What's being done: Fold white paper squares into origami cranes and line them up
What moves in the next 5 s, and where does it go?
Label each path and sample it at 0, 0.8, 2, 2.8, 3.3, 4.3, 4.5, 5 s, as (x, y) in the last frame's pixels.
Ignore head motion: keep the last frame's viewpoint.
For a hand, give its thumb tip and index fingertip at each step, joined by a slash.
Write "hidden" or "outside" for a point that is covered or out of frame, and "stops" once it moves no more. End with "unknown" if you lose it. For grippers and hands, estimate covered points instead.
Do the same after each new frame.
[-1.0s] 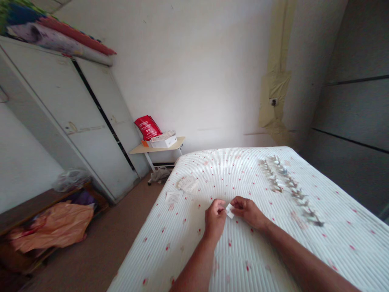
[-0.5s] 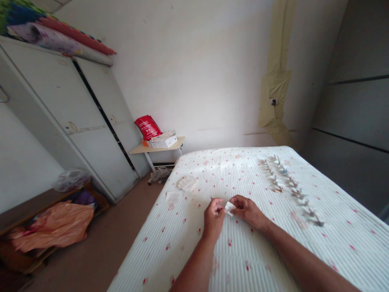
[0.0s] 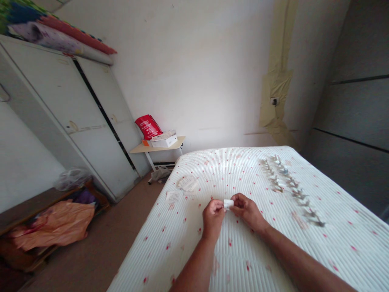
left hand: (224, 210)/(223, 206) (221, 205)/(220, 208) (226, 208)/(226, 213) (226, 210)/(227, 216) (228, 215)/(228, 215) (226, 212)/(226, 216) (225, 212)/(226, 216) (227, 213)/(227, 219)
right hand: (231, 207)/(233, 204) (230, 206)/(234, 205) (230, 207)/(230, 210) stops

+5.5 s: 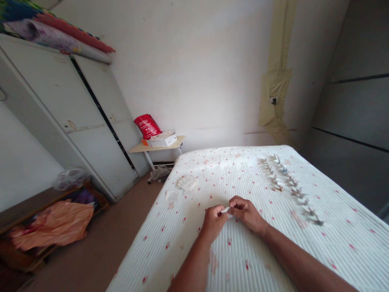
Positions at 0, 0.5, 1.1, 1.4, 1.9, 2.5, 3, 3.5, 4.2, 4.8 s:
left hand: (228, 215)/(227, 218) (225, 215)/(224, 200) (224, 218)/(228, 216) (226, 217)/(228, 218) (227, 217)/(228, 217) (227, 219)/(227, 214) (226, 219)/(227, 214) (225, 220)/(226, 209) (226, 220)/(226, 212) (222, 218)/(226, 217)
right hand: (229, 209)/(233, 212) (231, 207)/(233, 213) (235, 212)/(235, 214) (235, 210)/(236, 211) (239, 210)/(236, 210) (238, 216)/(235, 218) (238, 217)/(235, 217) (246, 215)/(241, 216) (235, 216)/(232, 208) (239, 213)/(238, 215)

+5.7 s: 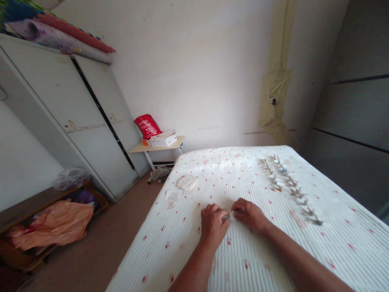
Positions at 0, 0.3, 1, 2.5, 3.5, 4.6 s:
right hand: (240, 215)/(233, 213) (239, 213)/(236, 215) (238, 213)/(236, 215) (235, 217)/(232, 223) (234, 215)/(234, 217) (238, 215)/(235, 214)

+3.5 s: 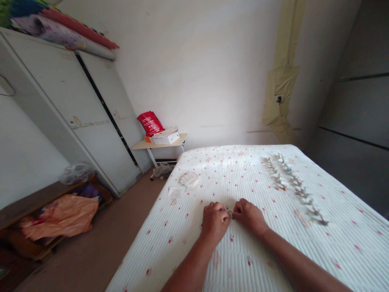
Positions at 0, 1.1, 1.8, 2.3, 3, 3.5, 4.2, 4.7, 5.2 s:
right hand: (237, 213)/(237, 215) (240, 213)/(237, 212) (242, 213)/(236, 207) (241, 211)/(233, 213) (240, 218)/(233, 220) (237, 216)/(234, 220) (237, 214)/(234, 217) stops

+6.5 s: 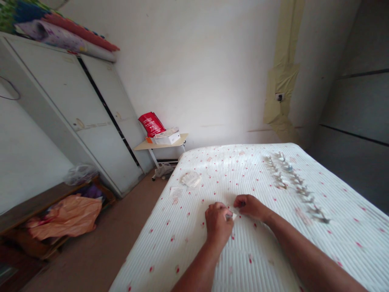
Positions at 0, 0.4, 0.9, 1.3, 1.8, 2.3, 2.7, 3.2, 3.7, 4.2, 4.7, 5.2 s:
partly folded white paper square: (233, 216) (233, 216) (233, 214) (233, 213) (233, 212) (231, 203) (230, 208) (228, 216) stops
left hand: (229, 220)/(232, 217) (229, 220)/(232, 215) (229, 217)/(230, 211) (227, 217)/(231, 209) (229, 217)/(231, 207) (230, 209)/(229, 208) (224, 209)/(229, 211) (220, 219)/(226, 221) (223, 228)/(227, 228) (224, 230)/(228, 227) (225, 230)/(227, 227) (226, 232)/(230, 233)
right hand: (244, 211)/(236, 210) (242, 215)/(233, 217) (244, 212)/(237, 212) (242, 215)/(237, 213) (241, 214)/(236, 209) (234, 204)/(236, 208) (236, 209)/(234, 211) (233, 218)/(231, 223) (234, 222)/(231, 226) (232, 218)/(230, 221) stops

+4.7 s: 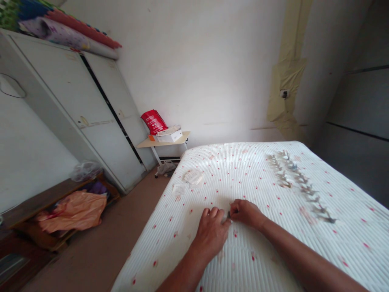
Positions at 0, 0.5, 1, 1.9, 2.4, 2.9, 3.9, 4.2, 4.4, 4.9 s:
left hand: (228, 227)/(230, 224) (229, 229)/(232, 230) (229, 231)/(233, 228) (227, 231)/(234, 227) (229, 222)/(230, 226) (240, 230)/(234, 226) (229, 224)/(233, 226) (230, 226)/(232, 226) (229, 227)/(232, 226) (227, 228)/(234, 225)
right hand: (235, 217)/(232, 218) (236, 216)/(233, 218) (235, 217)/(234, 217) (237, 214)/(234, 211) (237, 213)/(228, 217) (246, 216)/(240, 222) (239, 220)/(237, 224) (238, 218)/(237, 222) (238, 217)/(237, 219) (241, 216)/(238, 218)

